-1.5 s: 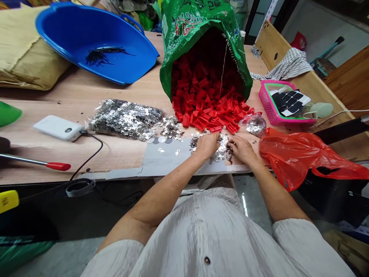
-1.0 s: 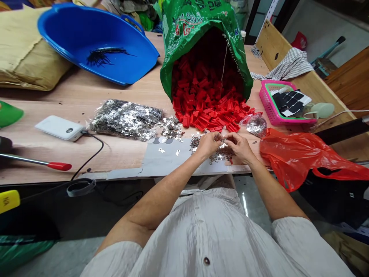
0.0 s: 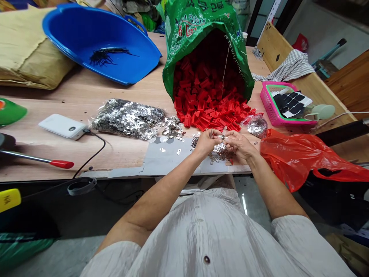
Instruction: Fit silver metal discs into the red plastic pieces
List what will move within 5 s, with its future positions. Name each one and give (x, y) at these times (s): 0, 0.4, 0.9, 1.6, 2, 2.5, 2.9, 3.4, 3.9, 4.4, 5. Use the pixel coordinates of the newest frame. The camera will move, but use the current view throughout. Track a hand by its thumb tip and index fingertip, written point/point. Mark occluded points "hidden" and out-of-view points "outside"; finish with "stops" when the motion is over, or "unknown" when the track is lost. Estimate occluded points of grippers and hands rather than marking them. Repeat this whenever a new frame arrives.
left hand: (222, 141)/(222, 135) (219, 139)/(220, 131) (219, 142)/(220, 134) (219, 146)/(221, 138) (212, 143)/(213, 140) (209, 140)/(214, 138) (212, 141)/(214, 141) (203, 141)/(206, 139) (206, 147)/(208, 145) (208, 144)/(208, 143) (208, 143)/(206, 139)
right hand: (225, 140)/(227, 136) (223, 139)/(223, 132) (223, 141)/(217, 136) (222, 139)/(223, 140) (226, 140)/(224, 138) (221, 143)/(220, 141) (221, 141)/(221, 142) (212, 147)/(211, 145) (213, 146)/(214, 146) (213, 143)/(214, 144) (212, 141)/(210, 139)

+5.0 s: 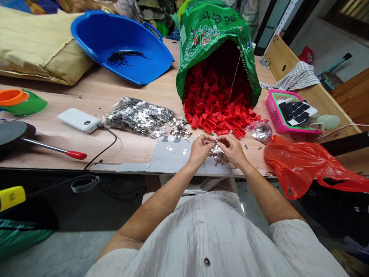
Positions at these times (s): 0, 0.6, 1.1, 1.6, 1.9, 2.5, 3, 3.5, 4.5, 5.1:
red plastic piece: hidden hidden hidden (220, 139) (205, 162) (212, 170) (202, 186) (187, 177) (189, 168) (190, 174)
small yellow-handled screwdriver: hidden hidden hidden (192, 167) (196, 172) (211, 160) (225, 150) (220, 153) (210, 158) hidden
left hand: (214, 144)/(212, 141) (213, 149)/(218, 148) (214, 146)/(217, 145) (199, 150)/(204, 153) (198, 154)/(208, 163) (215, 182)/(211, 185) (205, 186)/(207, 183) (185, 177)/(191, 165) (182, 165)/(191, 163) (187, 161)/(196, 167)
right hand: (218, 143)/(216, 141) (223, 148)/(222, 148) (227, 138)/(223, 129) (223, 142)/(221, 142) (211, 162)/(206, 164) (202, 172)/(204, 174) (223, 139)/(221, 140) (204, 157)/(203, 157) (206, 159)/(205, 160) (198, 177)/(198, 179)

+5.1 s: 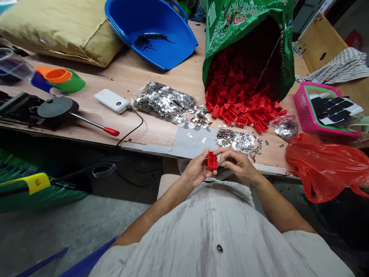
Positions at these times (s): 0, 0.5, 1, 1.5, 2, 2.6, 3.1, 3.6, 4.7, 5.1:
red plastic piece: (212, 161) (212, 155) (213, 158) (214, 156) (216, 157) (217, 162) (218, 161) (217, 170) (202, 154) (206, 153)
small yellow-handled screwdriver: hidden hidden hidden (239, 156) (237, 156) (228, 160) (232, 160) (232, 168) (224, 157) (221, 153)
left hand: (209, 148)/(217, 155) (218, 156)/(217, 149) (210, 151)/(212, 148) (218, 161)/(211, 149) (220, 164)/(216, 152) (222, 168)/(220, 157) (223, 168)/(220, 157) (222, 177)/(222, 166) (204, 156)/(201, 147) (207, 154)/(205, 144)
right hand: (221, 164)/(220, 165) (220, 155)/(219, 156) (241, 149)/(238, 149) (236, 157)/(236, 157) (235, 158)/(232, 157) (226, 161)/(219, 161) (226, 161)/(228, 160) (221, 171)/(227, 166) (217, 145)/(216, 144) (215, 152)/(214, 155)

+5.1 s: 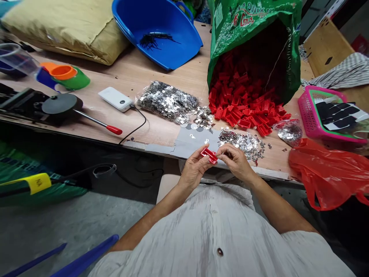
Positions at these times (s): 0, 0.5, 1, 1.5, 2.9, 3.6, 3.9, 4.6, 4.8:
red plastic piece: (209, 155) (212, 158) (214, 159) (211, 154) (214, 159) (207, 171) hidden hidden hidden
red plastic piece: hidden hidden hidden hidden hidden hidden (245, 126) (207, 161) (205, 161)
small yellow-handled screwdriver: (224, 155) (226, 161) (228, 157) (223, 159) hidden hidden hidden (217, 141) (218, 144)
left hand: (210, 156)/(208, 145) (214, 161)/(214, 147) (216, 164)/(215, 151) (215, 161)/(217, 151) (210, 153)/(211, 157) (207, 168)/(202, 169) unknown
right hand: (218, 155)/(217, 157) (219, 164)/(217, 166) (225, 162)/(218, 155) (221, 160)/(217, 158) (220, 164)/(214, 153) (245, 134)/(241, 132) (248, 133)/(242, 130) (216, 144)/(212, 141) (209, 141)/(207, 139)

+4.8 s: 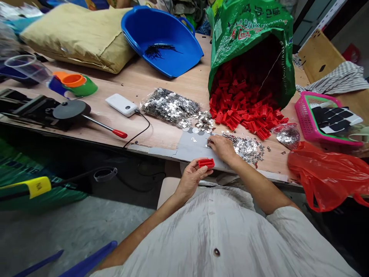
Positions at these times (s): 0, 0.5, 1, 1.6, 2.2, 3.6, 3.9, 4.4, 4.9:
red plastic piece: (206, 163) (205, 161) (209, 163) (211, 172) (214, 173) (216, 168) (214, 164) (215, 164) (217, 161)
small yellow-handled screwdriver: (219, 146) (222, 154) (225, 160) (221, 166) (228, 164) (238, 158) (237, 158) stops
flat silver metal disc: (208, 145) (214, 155) (214, 160) hidden hidden hidden hidden hidden hidden
left hand: (208, 166)/(207, 160) (210, 170)/(205, 156) (206, 158)/(211, 150) (211, 161)/(212, 167) (216, 162)/(215, 167) (215, 172)/(216, 163) (214, 168)/(214, 158) (215, 167)/(215, 158) (216, 162)/(216, 149)
right hand: (210, 144)/(208, 142) (217, 156)/(217, 157) (221, 160)/(218, 161) (218, 167)/(214, 170) (219, 167)/(223, 166) (233, 163)/(231, 159) (238, 151)/(237, 152) (235, 150)/(235, 151) (228, 158)/(225, 160)

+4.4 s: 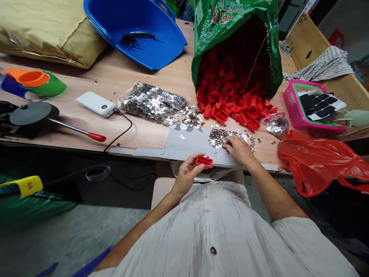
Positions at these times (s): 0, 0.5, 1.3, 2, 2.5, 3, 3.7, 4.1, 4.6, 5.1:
red plastic piece: (204, 162) (206, 157) (202, 156) (204, 155) (204, 155) (198, 156) (205, 165) (197, 170) hidden hidden
red plastic piece: hidden hidden hidden hidden hidden hidden hidden hidden (222, 118) (205, 172)
small yellow-handled screwdriver: (226, 152) (224, 152) (218, 153) (215, 159) (215, 159) (217, 160) hidden hidden hidden hidden
left hand: (205, 165)/(204, 155) (205, 159)/(205, 146) (207, 162)/(203, 152) (206, 161)/(209, 153) (206, 161)/(209, 154) (204, 158)/(200, 152) (201, 159)/(202, 163) (196, 169)/(194, 168) (203, 171)/(203, 172) (205, 168)/(209, 166)
right hand: (226, 144)/(226, 145) (217, 154)/(215, 156) (218, 158)/(210, 152) (215, 161)/(209, 159) (214, 161)/(208, 160) (214, 163)/(209, 156) (211, 162)/(204, 161) (220, 130)/(218, 127) (223, 122)/(223, 120) (221, 165)/(217, 162)

